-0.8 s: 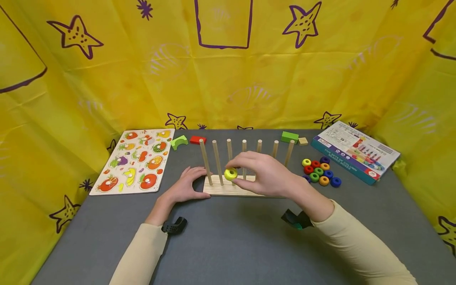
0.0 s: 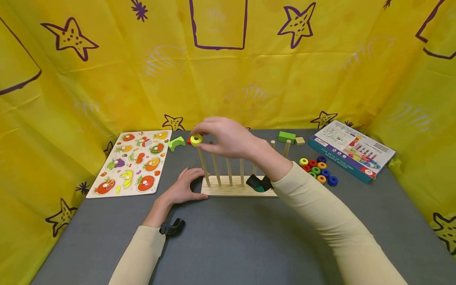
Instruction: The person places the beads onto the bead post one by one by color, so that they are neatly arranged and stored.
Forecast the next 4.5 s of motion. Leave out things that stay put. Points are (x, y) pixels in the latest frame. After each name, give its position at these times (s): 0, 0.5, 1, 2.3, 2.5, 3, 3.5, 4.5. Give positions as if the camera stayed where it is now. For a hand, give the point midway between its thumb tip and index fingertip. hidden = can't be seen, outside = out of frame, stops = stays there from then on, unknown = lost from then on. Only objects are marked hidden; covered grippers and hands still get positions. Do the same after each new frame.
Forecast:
yellow wooden ring bead: (196, 140) (208, 184) stops
yellow wooden ring bead: (304, 162) (304, 162) (304, 162) (304, 162) (304, 162) (303, 161) (302, 159) (273, 187)
right hand: (192, 143) (196, 142) (232, 164) (305, 170) (303, 163) (300, 160) (300, 158) (269, 192)

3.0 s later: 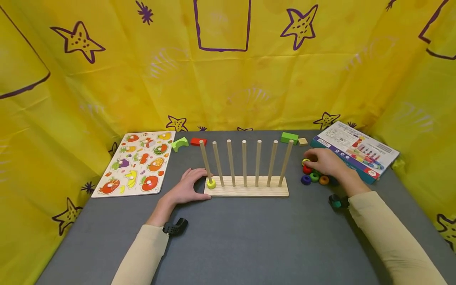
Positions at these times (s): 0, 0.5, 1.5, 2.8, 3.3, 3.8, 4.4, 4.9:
yellow wooden ring bead: (306, 162) (305, 159) (275, 187) (200, 137) (210, 179) stops
right hand: (302, 161) (302, 159) (272, 192) (194, 141) (196, 143) (226, 157) (262, 195) (296, 187)

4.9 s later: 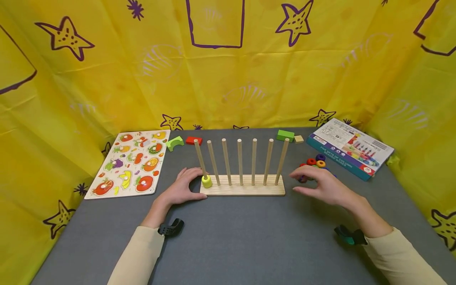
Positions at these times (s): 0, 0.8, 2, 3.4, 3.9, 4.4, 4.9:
red wooden ring bead: (303, 167) (303, 167) (272, 186) (209, 137) (218, 184) stops
right hand: (292, 186) (301, 167) (268, 191) (202, 145) (206, 144) (237, 175) (269, 193)

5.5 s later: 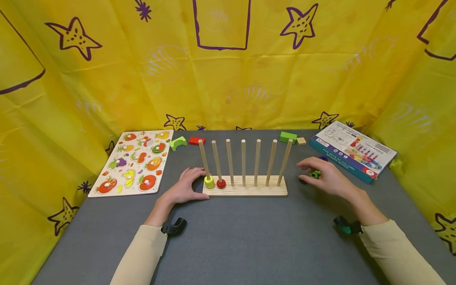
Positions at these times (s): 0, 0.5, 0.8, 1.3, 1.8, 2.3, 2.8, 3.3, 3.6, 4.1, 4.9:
red wooden ring bead: (313, 163) (313, 163) (312, 165) (313, 165) (305, 167) (278, 192) (236, 188) (215, 154) (213, 147) (217, 183) (217, 183)
right hand: (299, 174) (308, 163) (309, 162) (309, 166) (303, 168) (275, 195) (235, 190) (212, 154) (208, 145) (207, 144) (244, 196)

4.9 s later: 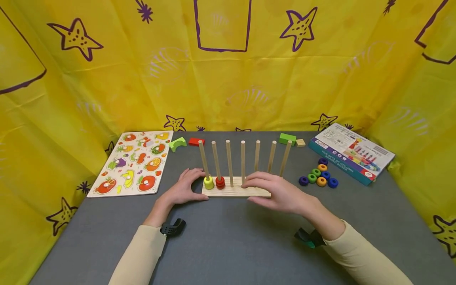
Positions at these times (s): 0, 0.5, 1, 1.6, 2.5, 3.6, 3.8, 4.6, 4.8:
purple wooden ring bead: (304, 180) (304, 180) (304, 180) (303, 181) (285, 187) (230, 140) (229, 139) (231, 184) (231, 184)
right hand: (244, 196) (280, 196) (303, 181) (304, 180) (283, 191) (224, 144) (223, 143) (238, 156) (247, 170)

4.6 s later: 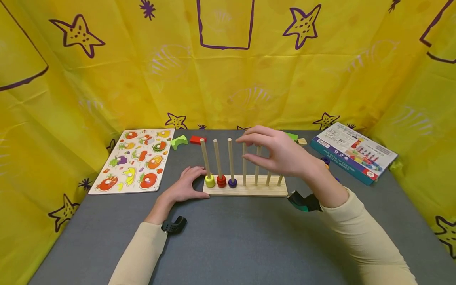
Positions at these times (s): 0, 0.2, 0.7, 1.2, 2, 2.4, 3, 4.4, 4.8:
purple wooden ring bead: (325, 161) (325, 161) (325, 161) (325, 161) (325, 161) (323, 160) (318, 161) (252, 184) (232, 160)
right hand: (240, 155) (249, 168) (268, 192) (301, 179) (324, 160) (323, 159) (315, 162) (249, 187) (230, 164)

